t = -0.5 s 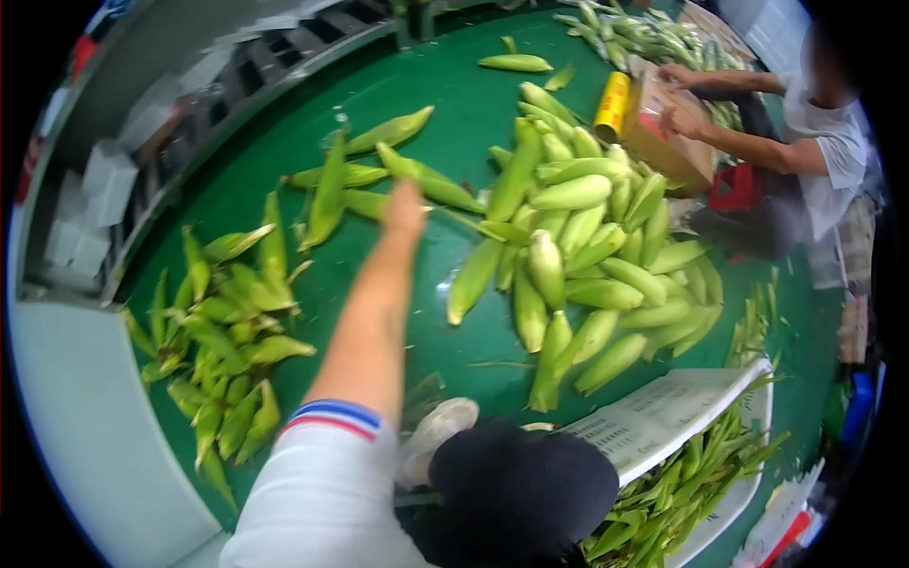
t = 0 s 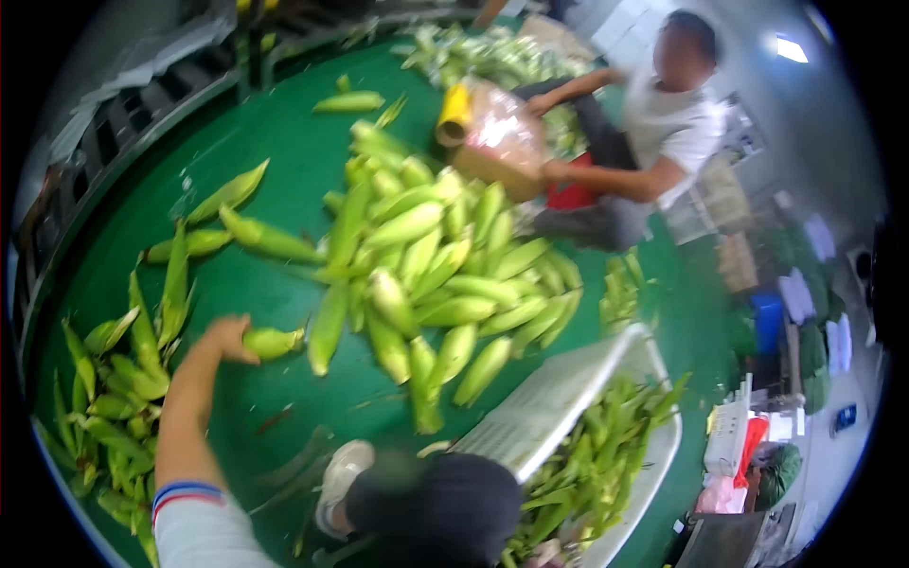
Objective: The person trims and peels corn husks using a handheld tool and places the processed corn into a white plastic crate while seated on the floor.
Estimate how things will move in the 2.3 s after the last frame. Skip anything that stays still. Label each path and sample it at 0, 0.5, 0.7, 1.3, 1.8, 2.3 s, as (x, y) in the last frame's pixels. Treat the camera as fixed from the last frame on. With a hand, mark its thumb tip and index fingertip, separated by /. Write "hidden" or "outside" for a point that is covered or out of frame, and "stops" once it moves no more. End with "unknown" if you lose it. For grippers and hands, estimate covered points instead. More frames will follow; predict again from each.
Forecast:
green ear of corn in husk: (266, 342) (588, 462) (673, 528) outside (613, 562) outside
metal shears with pink handles: hidden outside (626, 566) outside (611, 546) outside
left hand: (249, 363)/(243, 332) (521, 481)/(521, 418) (582, 554)/(617, 472) outside/(581, 557) (548, 567)/(576, 529) outside
right hand: (562, 559)/(559, 541) outside/(587, 547) outside/(630, 534) outside (598, 560)/(603, 534) outside/(568, 563)

